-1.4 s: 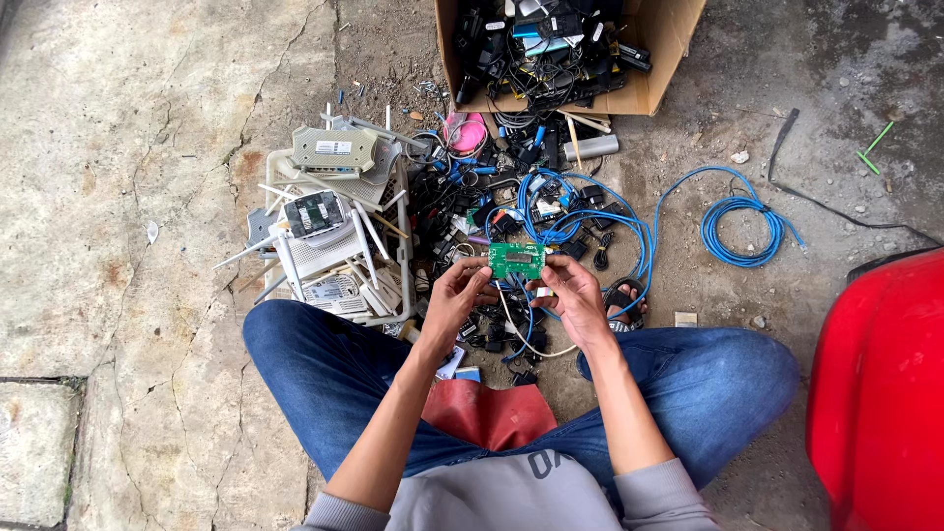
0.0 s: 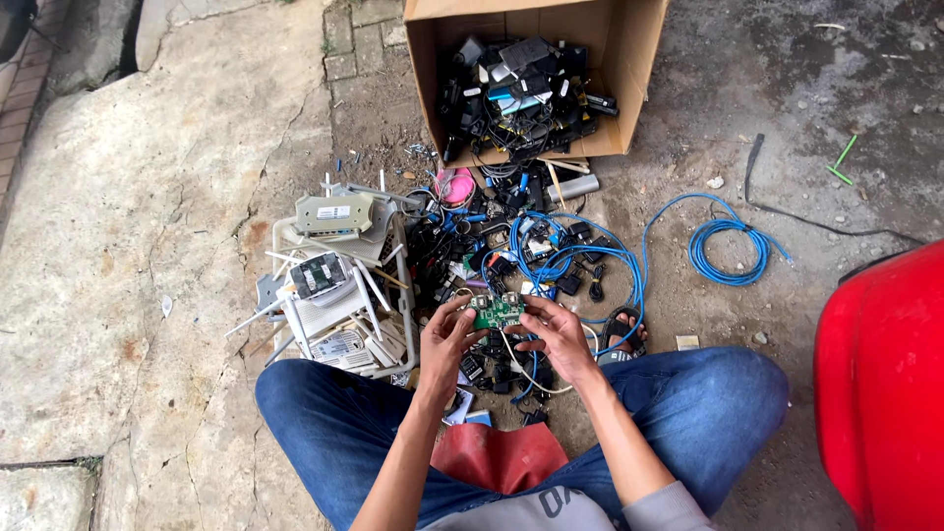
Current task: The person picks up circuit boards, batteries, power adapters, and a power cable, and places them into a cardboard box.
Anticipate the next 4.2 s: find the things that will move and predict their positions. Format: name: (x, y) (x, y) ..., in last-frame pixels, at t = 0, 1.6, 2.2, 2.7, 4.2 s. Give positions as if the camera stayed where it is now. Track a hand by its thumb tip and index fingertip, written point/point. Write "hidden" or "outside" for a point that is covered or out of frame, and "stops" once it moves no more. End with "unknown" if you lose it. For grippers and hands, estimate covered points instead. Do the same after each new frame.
green circuit board with metal ports: (497, 310) (467, 195) (465, 111) hidden hidden
small green circuit board: hidden hidden (456, 232) (456, 232) (487, 235)
left hand: (471, 312)/(469, 297) (423, 226)/(431, 221) (431, 286)/(435, 286) (403, 275)/(410, 274) (461, 228)/(468, 225)
right hand: (522, 317)/(520, 300) (487, 202)/(488, 194) (477, 118)/(483, 114) (485, 123)/(486, 119) (491, 236)/(491, 238)

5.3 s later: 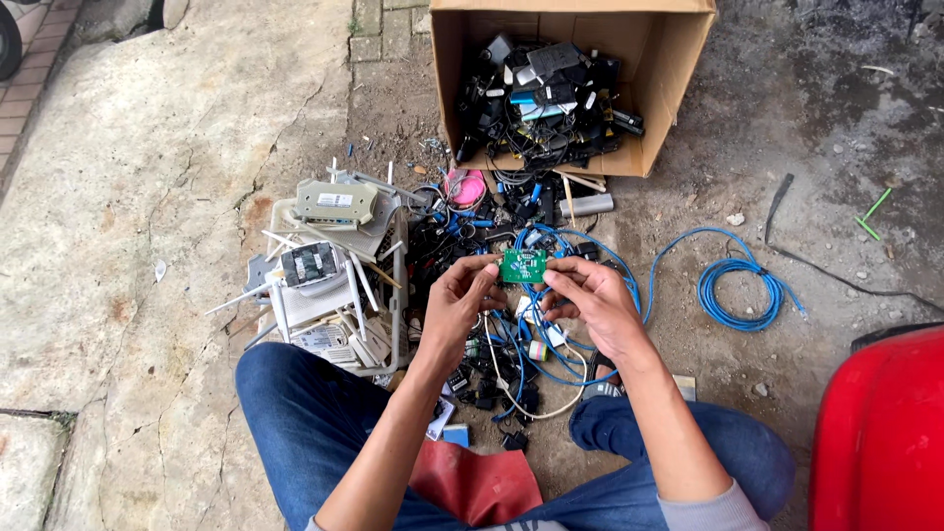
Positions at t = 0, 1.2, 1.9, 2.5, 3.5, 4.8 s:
small green circuit board: (524, 265) (515, 260) (517, 268) (512, 269) (476, 248) (494, 89)
left hand: (497, 266)/(501, 257) (487, 262)/(493, 253) (488, 261)/(486, 243) (487, 268)/(493, 258) (441, 244)/(451, 236) (400, 315)/(403, 310)
right hand: (546, 276)/(541, 271) (537, 270)/(534, 263) (543, 266)/(536, 251) (537, 268)/(533, 256) (493, 247)/(491, 240) (497, 106)/(499, 103)

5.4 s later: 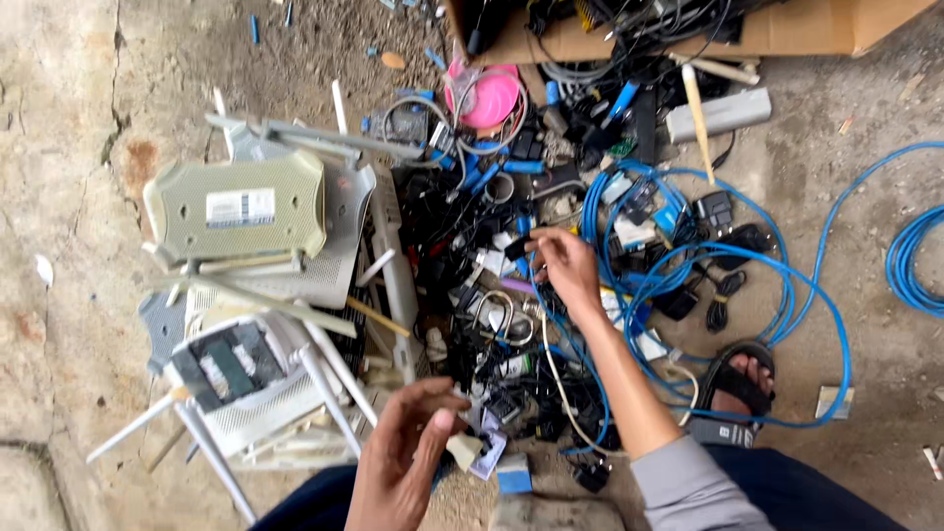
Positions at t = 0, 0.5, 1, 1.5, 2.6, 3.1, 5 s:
small flat black battery: hidden hidden (462, 291) (570, 395) outside outside (547, 298)
left hand: (443, 417)/(448, 387) (299, 426)/(307, 385) (249, 459)/(267, 418) (474, 471)/(473, 419) outside outside (461, 413)/(466, 362)
right hand: (540, 240)/(530, 234) (460, 334)/(457, 329) (446, 286)/(456, 294) (587, 425)/(587, 395) outside/(734, 525) outside/(742, 512) (572, 328)/(568, 306)

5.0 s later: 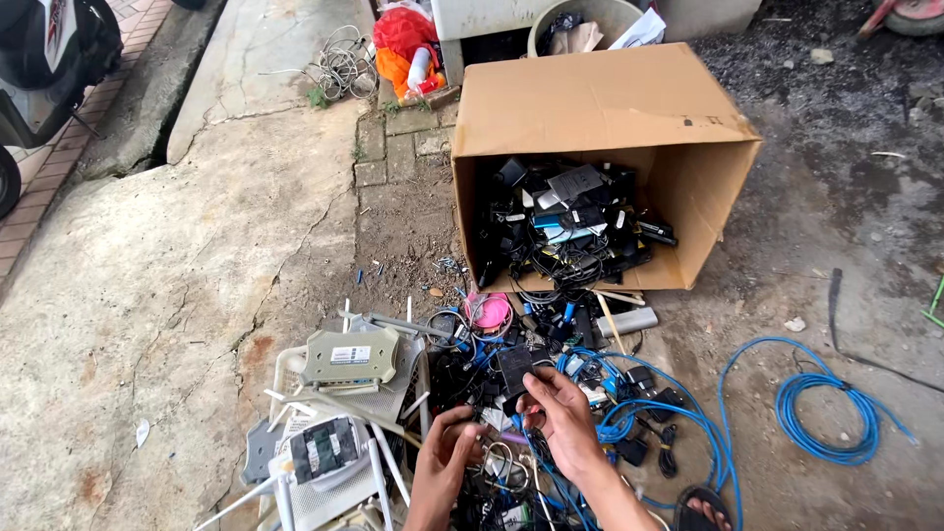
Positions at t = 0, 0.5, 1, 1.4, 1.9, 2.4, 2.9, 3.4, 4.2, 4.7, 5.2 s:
small flat black battery: (515, 370) (505, 257) hidden hidden hidden hidden hidden hidden hidden hidden hidden
black battery with white print and barcode: outside outside outside outside outside outside outside (508, 524) (614, 452) (634, 465) (640, 479)
right hand: (527, 383)/(527, 378) (510, 259)/(513, 265) (525, 265)/(521, 259) (547, 429)/(543, 421) (550, 513)/(546, 511) outside outside (504, 526)/(512, 511) (643, 466)/(626, 441) (665, 470)/(643, 445) (673, 487)/(657, 463)

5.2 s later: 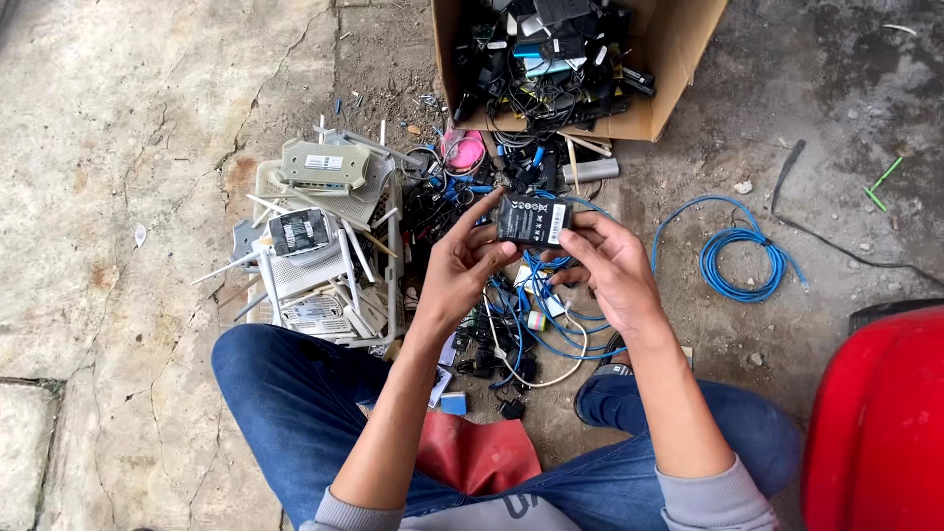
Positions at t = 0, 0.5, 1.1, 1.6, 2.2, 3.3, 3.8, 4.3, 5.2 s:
black battery with white print and barcode: (533, 220) (515, 216) (538, 234) (551, 231) (535, 228) (500, 144) (489, 49) hidden hidden
left hand: (516, 250)/(499, 191) (508, 235)/(493, 201) (535, 245)/(534, 217) (530, 241)/(528, 212) (508, 221)/(495, 184) (442, 232)/(448, 223) (432, 278)/(432, 272) (409, 340)/(423, 335) (428, 351)/(420, 329)
right hand: (561, 236)/(556, 225) (528, 235)/(531, 220) (530, 249)/(537, 224) (542, 245)/(548, 223) (563, 246)/(567, 231) (517, 163)/(512, 161) (505, 64)/(503, 68) (513, 73)/(512, 70) (437, 286)/(450, 277)

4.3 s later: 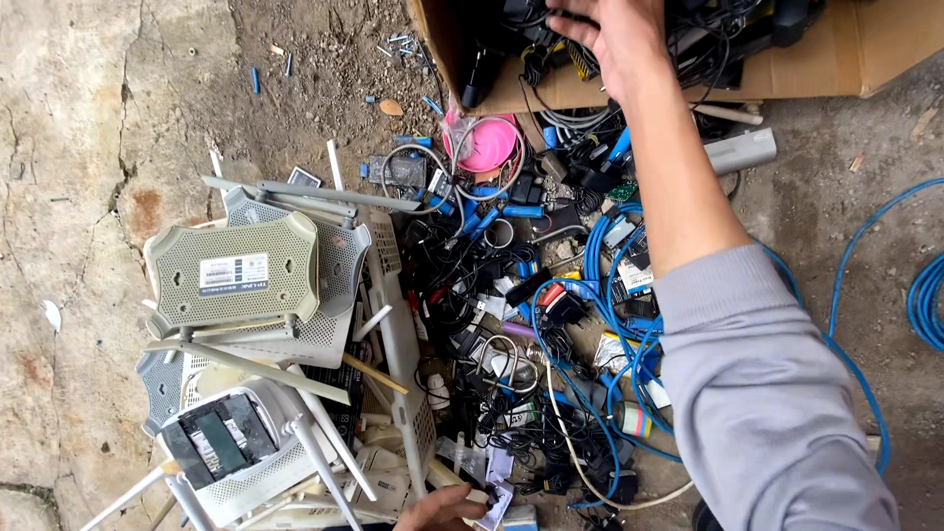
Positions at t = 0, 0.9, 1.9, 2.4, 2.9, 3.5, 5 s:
small thin dark electronic part: hidden hidden (534, 402) outside outside outside outside
left hand: (453, 526)/(469, 486) outside outside/(441, 507) outside outside outside outside
right hand: outside (468, 345)/(485, 326) (537, 400)/(556, 381) outside outside outside outside

